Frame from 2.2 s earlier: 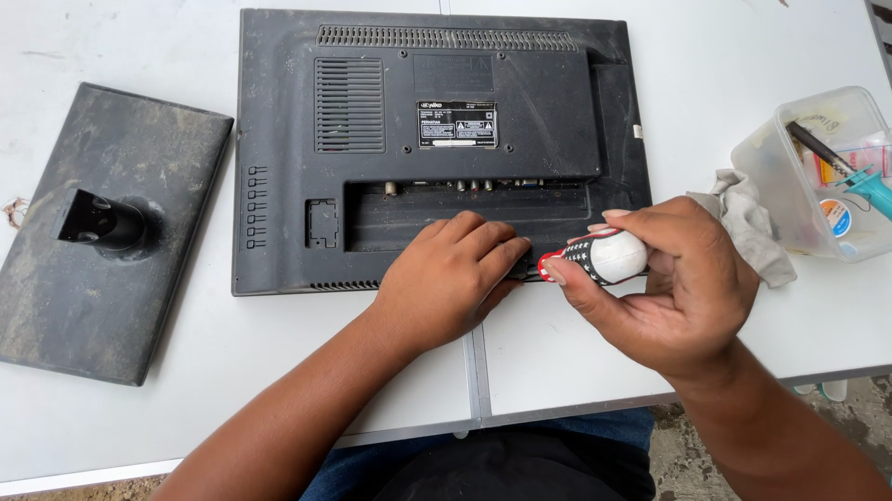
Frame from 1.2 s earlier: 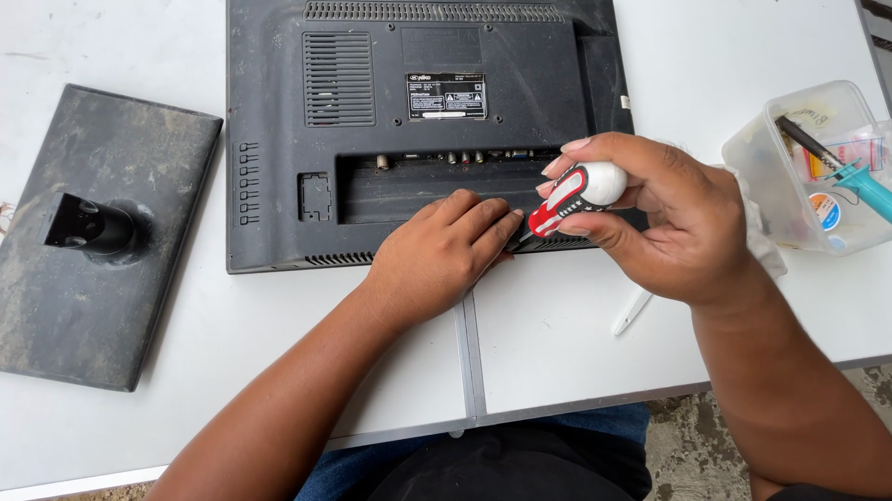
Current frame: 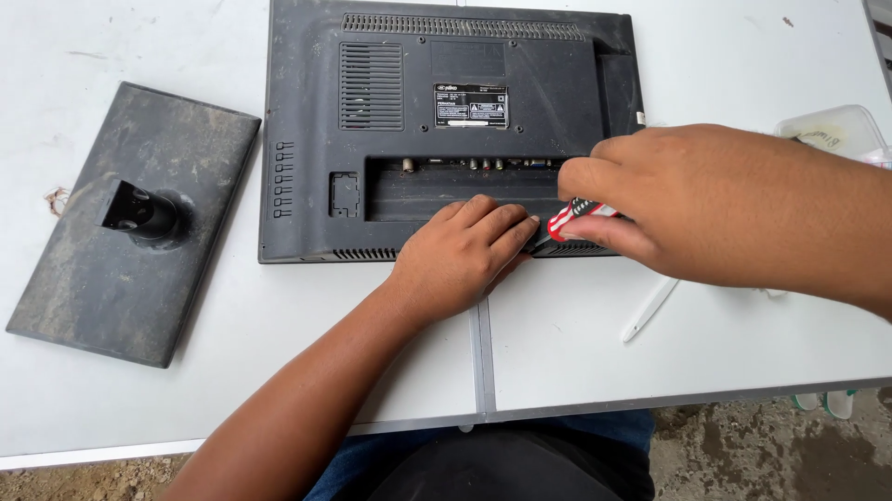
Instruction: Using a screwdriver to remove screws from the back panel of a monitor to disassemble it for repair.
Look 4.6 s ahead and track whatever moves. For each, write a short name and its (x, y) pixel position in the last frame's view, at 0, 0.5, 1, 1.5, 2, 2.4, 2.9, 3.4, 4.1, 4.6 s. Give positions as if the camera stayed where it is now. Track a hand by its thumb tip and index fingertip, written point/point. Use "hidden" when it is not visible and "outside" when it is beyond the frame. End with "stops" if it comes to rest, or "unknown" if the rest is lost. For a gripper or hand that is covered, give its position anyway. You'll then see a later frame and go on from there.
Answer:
stars-and-stripes screwdriver: (574, 217) (574, 216) (580, 224) (579, 202) (589, 199) (570, 223) (587, 205) (581, 223) (578, 207) (580, 208)
left hand: (527, 252)/(532, 221) (523, 247)/(527, 220) (527, 247)/(531, 217) (528, 249)/(533, 217) (528, 247)/(533, 216) (527, 247)/(529, 220) (527, 251)/(533, 219) (499, 194)/(526, 203) (501, 205)/(516, 218) (503, 212)/(513, 224)
right hand: (574, 235)/(601, 216) (565, 255)/(567, 139) (600, 249)/(572, 207) (666, 180)/(571, 225) (552, 203)/(583, 148) (601, 239)/(594, 229) (559, 229)/(609, 189) (588, 283)/(550, 195) (640, 204)/(557, 228) (660, 224)/(527, 205)

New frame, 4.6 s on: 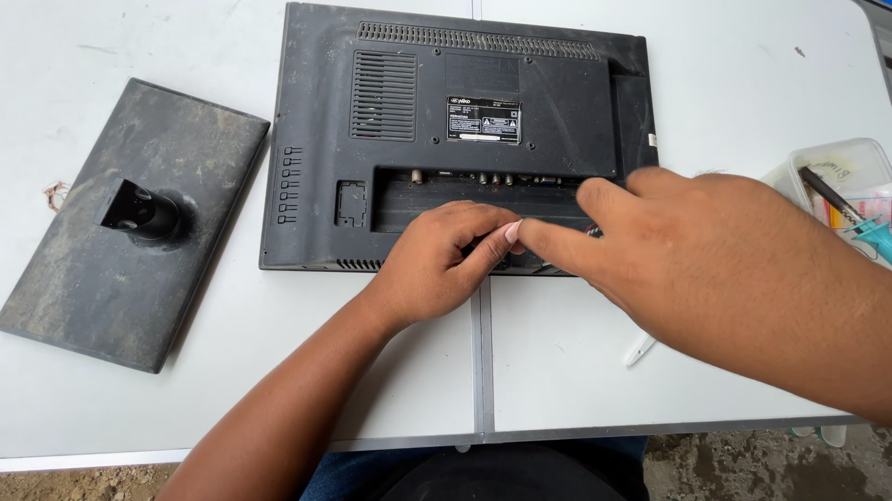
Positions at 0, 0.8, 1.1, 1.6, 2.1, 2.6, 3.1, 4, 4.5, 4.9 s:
stars-and-stripes screwdriver: (592, 231) (586, 236) (577, 244) (585, 234) (575, 238) (583, 241) (575, 253) (585, 236) (576, 244) (579, 250)
left hand: (515, 231)/(523, 243) (518, 248)/(525, 247) (520, 252)/(523, 249) stops
right hand: (672, 251)/(539, 226) (563, 270)/(592, 162) (594, 286)/(534, 205) (564, 296)/(566, 139) (578, 250)/(581, 183) (620, 258)/(573, 202) (636, 286)/(570, 257) (630, 243)/(554, 244) (596, 309)/(562, 212) (667, 247)/(592, 255)

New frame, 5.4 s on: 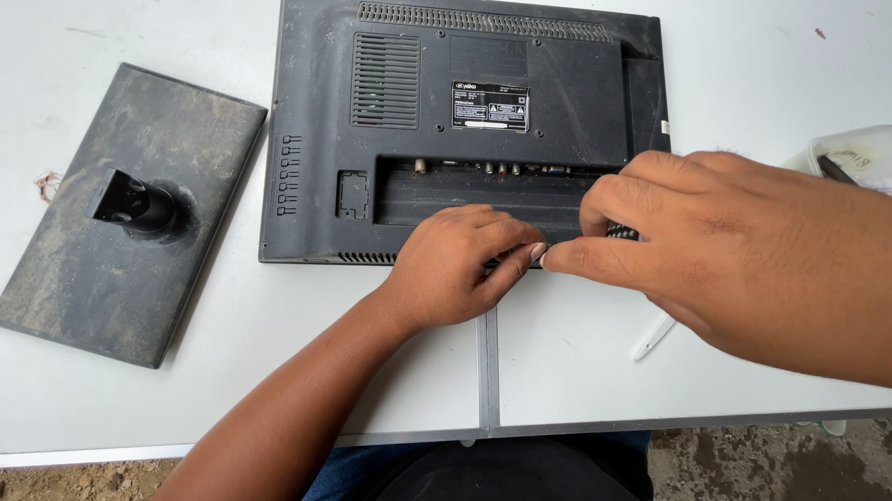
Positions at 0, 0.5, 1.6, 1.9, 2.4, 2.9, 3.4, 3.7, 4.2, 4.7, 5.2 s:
stars-and-stripes screwdriver: (613, 232) (593, 244) (608, 253) (691, 238) (702, 258) (657, 309) (551, 298) (568, 306) (568, 306) (557, 386) (547, 387)
left hand: (534, 250)/(537, 249) (533, 250)/(537, 247) (535, 252)/(540, 251) (533, 253)/(538, 253) (554, 290)/(546, 258) (535, 250)/(531, 251) (536, 262)/(533, 255) (537, 278)/(530, 268) (573, 432)/(596, 339) (564, 416)/(596, 377) (558, 385)/(588, 380)
right hand: (658, 258)/(567, 260) (671, 237)/(589, 226) (636, 248)/(618, 252) (731, 214)/(718, 218) (702, 263)/(729, 236) (657, 330)/(660, 301) (546, 313)/(566, 288) (543, 294)/(558, 261) (677, 257)/(684, 250) outside outside

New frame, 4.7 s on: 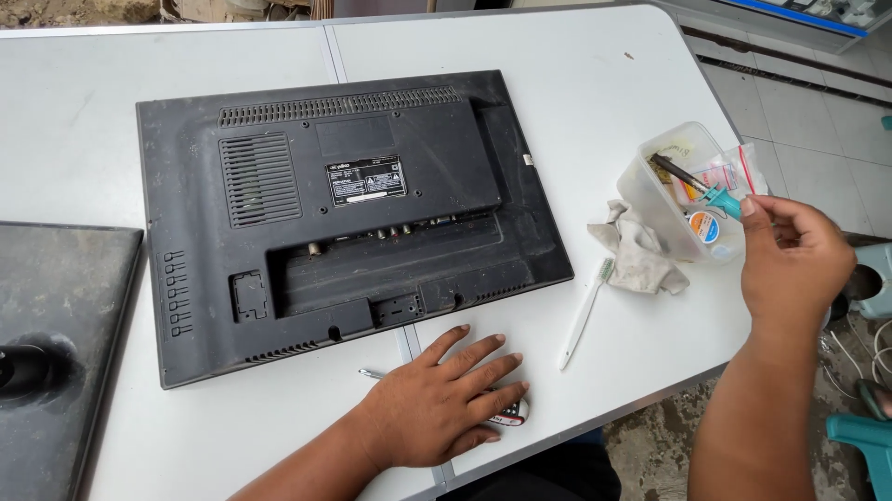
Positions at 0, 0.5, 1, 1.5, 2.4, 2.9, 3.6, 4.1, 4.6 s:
stars-and-stripes screwdriver: (491, 408) (482, 412) (475, 393) (631, 380) (650, 280) (623, 337) (641, 359) (528, 364) (532, 380)
black monitor: (354, 213) (354, 213) (354, 213) (354, 213) (363, 194) (341, 187) (340, 184) (352, 196) (347, 199)
left hand: (499, 436)/(520, 389) (488, 407)/(514, 394) (505, 441)/(531, 434) (469, 353)/(454, 311) (367, 299)/(382, 276) (289, 277)/(316, 253) (398, 374)/(413, 291) (420, 382)/(408, 341) (418, 313)/(384, 329)
right hand: (750, 203)/(756, 199) (839, 200)/(816, 204) (538, 456)/(526, 360) (585, 358)/(592, 347) (614, 271)/(622, 263) (582, 322)/(594, 318) (666, 359)/(645, 333) (525, 372)/(529, 342) (542, 421)/(566, 330)

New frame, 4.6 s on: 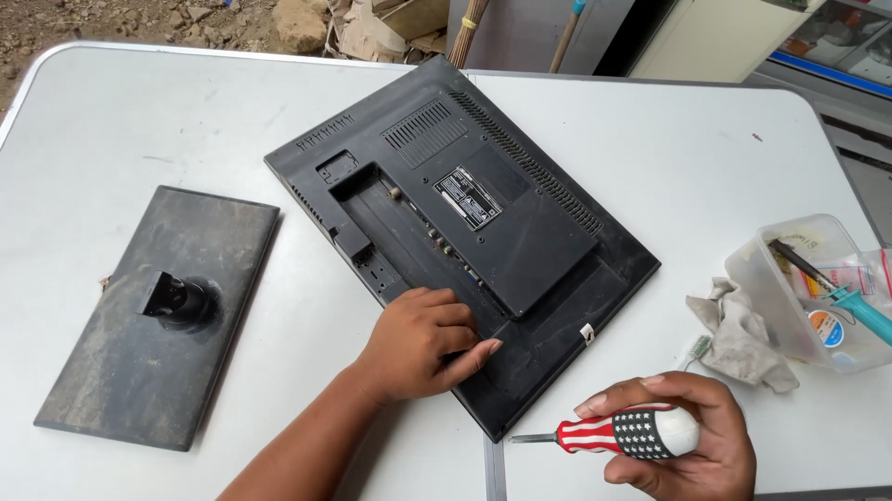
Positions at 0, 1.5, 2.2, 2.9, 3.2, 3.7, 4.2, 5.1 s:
stars-and-stripes screwdriver: (606, 434) (575, 431) (543, 436) (546, 430) (536, 443) (558, 421) (559, 427) (532, 427)
right hand: (616, 479)/(651, 390) (589, 458)/(618, 398) (544, 494)/(566, 414) outside/(593, 433) outside/(598, 384) (595, 459)/(573, 418) (552, 452)/(588, 417) (522, 439)/(568, 423)

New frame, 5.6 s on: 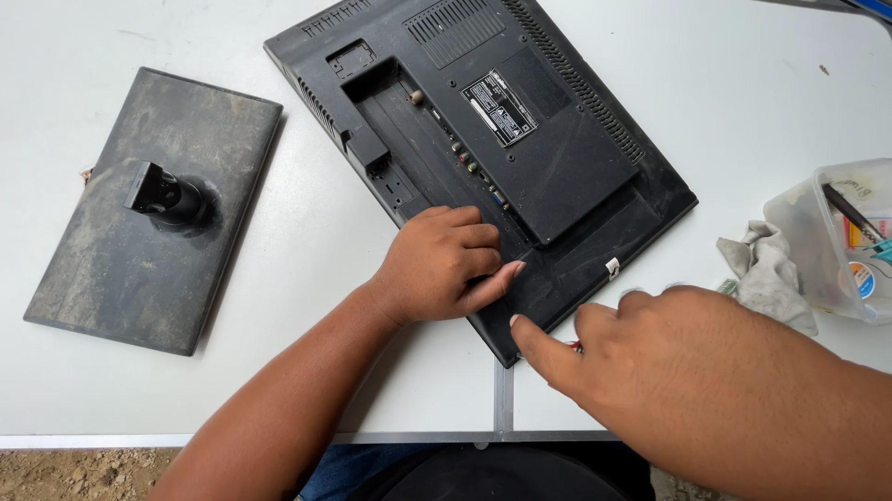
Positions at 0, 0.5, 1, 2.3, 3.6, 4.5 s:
stars-and-stripes screwdriver: (576, 347) (553, 359) (566, 350) (558, 353) (579, 351) (572, 348)
right hand: (629, 368)/(535, 325) (600, 379)/(562, 376) (634, 378)/(588, 379) (534, 432)/(515, 292) (556, 380)/(551, 253) (563, 369)/(572, 267)

